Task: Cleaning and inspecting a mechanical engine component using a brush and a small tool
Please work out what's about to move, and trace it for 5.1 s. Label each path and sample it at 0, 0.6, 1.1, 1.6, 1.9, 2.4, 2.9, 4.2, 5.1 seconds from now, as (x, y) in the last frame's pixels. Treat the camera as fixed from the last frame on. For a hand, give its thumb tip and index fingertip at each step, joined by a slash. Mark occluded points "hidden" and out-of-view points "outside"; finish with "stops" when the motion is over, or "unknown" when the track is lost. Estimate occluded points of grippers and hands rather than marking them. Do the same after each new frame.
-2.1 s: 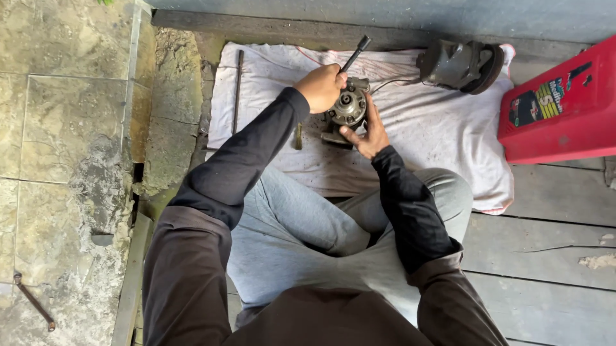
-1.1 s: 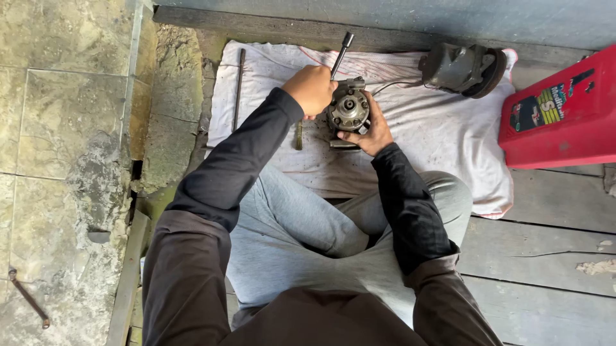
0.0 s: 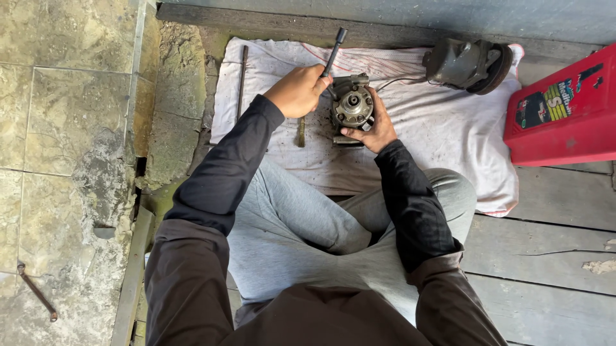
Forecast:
three-way metal socket wrench: (319, 85) (338, 82) (330, 83) (331, 86) (330, 84) (322, 55) (315, 75) (343, 84) (333, 73)
left hand: (327, 79)/(325, 89) (345, 75)/(342, 74) (340, 81)/(330, 84) (339, 83)/(329, 99) (337, 88)/(341, 72) (329, 56)/(327, 57) (326, 68)/(318, 70) (340, 86)/(342, 78) (330, 79)/(330, 77)
right hand: (343, 134)/(367, 87) (342, 134)/(368, 87) (343, 134)/(368, 86) (338, 134)/(362, 86) (340, 132)/(362, 85) (342, 136)/(364, 87) (358, 130)/(369, 90) (333, 124)/(376, 86) (335, 124)/(370, 83)

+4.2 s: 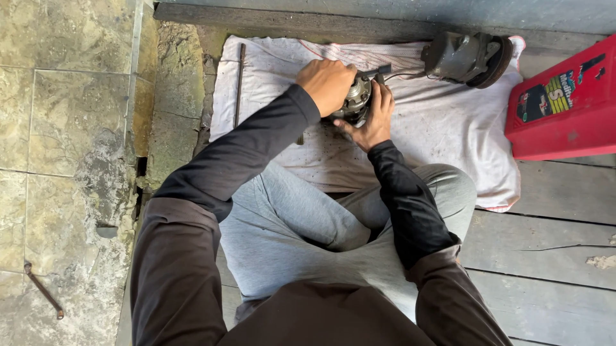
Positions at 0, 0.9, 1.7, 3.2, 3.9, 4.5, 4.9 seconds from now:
three-way metal socket wrench: (340, 80) (330, 69) (335, 73) (343, 88) (338, 86) (339, 87) (345, 91)
left hand: (337, 82)/(339, 73) (327, 75)/(327, 73) (336, 77)/(341, 61) (346, 105)/(345, 87) (345, 96)/(341, 88) (346, 95)/(340, 90) (350, 109)/(347, 89)
right hand: (332, 121)/(374, 81) (333, 120)/(368, 77) (340, 110)/(373, 77) (334, 117)/(364, 74) stops

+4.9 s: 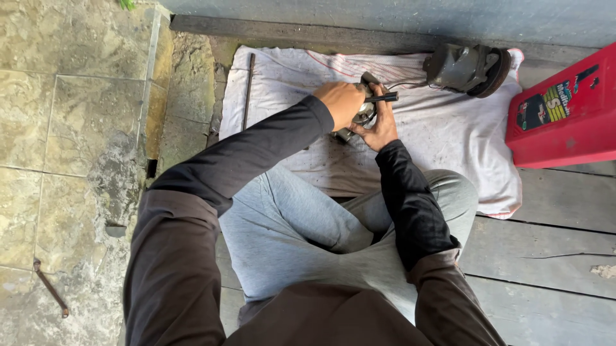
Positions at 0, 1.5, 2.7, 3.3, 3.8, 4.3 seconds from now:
three-way metal socket wrench: (353, 100) (346, 90) (363, 90) (366, 97) stops
left hand: (358, 117)/(356, 98) (356, 93)/(347, 95) (373, 97)/(365, 96) (374, 104)/(370, 96) (377, 103)/(367, 111) (380, 99)/(365, 102)

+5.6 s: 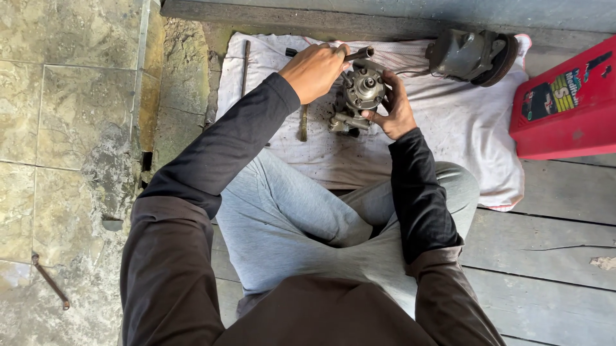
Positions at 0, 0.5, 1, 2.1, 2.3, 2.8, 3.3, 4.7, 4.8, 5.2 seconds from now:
three-way metal socket wrench: (329, 60) (328, 62) (335, 66) (328, 64) (329, 63) (330, 67) (338, 70) (335, 70) stops
metal compressor with round bolted face: (362, 92) (354, 95) (350, 92) stops
left hand: (344, 62)/(341, 52) (339, 67)/(334, 60) (339, 66)/(335, 64) (339, 76)/(340, 81) (336, 72)/(331, 71) (366, 76)/(341, 84) (340, 92)/(354, 72) (330, 84)/(337, 84) (331, 83)/(347, 78) (333, 78)/(340, 74)
right hand: (364, 117)/(384, 73) (361, 115)/(372, 75) (354, 106)/(368, 72) (365, 113)/(370, 76) (365, 113)/(369, 76) (366, 106)/(372, 77) (352, 113)/(371, 76) (336, 107)/(370, 74) (335, 109)/(369, 75) (331, 110)/(366, 74)

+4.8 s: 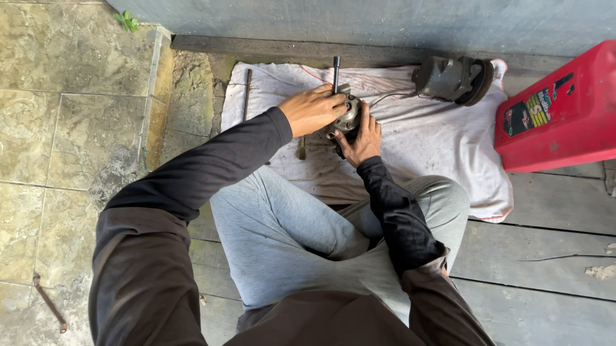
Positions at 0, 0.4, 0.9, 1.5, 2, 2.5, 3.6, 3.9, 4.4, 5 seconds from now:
three-way metal socket wrench: (332, 98) (329, 96) (324, 94) (321, 90) (320, 92) (316, 93) (326, 93) (322, 93) (322, 94) (317, 97)
left hand: (328, 109)/(343, 104) (329, 105)/(336, 101) (327, 101)/(332, 100) (326, 99)/(330, 96) (325, 101)/(330, 95) (321, 94)/(322, 95) (318, 103)/(340, 101) (328, 116)/(327, 106) (315, 112)/(336, 94) (326, 101)/(324, 100)
right hand: (333, 132)/(364, 101) (329, 134)/(361, 100) (330, 132)/(361, 98) (342, 141)/(356, 98) stops

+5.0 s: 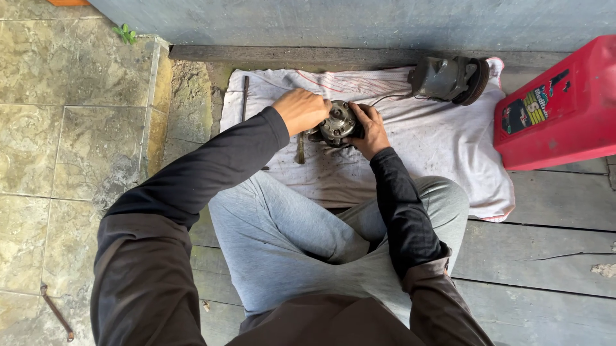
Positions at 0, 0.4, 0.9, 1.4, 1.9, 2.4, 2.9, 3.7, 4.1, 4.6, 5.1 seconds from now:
three-way metal socket wrench: (313, 104) (319, 102) (320, 102) (305, 93) (303, 93) (310, 94) (318, 90) (322, 91) (325, 94) stops
left hand: (322, 107)/(319, 107) (322, 111)/(321, 114) (320, 107)/(323, 110) (315, 103)/(312, 101) (312, 100)/(307, 99) (317, 101)/(311, 100) (319, 95)/(321, 93) (333, 98)/(324, 100) (345, 103)/(335, 83) (351, 86)/(330, 76) (340, 94)/(332, 89)
right hand: (341, 143)/(349, 101) (341, 143)/(349, 101) (345, 143)/(352, 106) (331, 143)/(353, 103) (335, 145)/(358, 100) (334, 145)/(356, 101) (339, 146)/(357, 102) (340, 146)/(357, 103) (342, 147)/(362, 103) (327, 139)/(357, 107) (327, 140)/(356, 106)

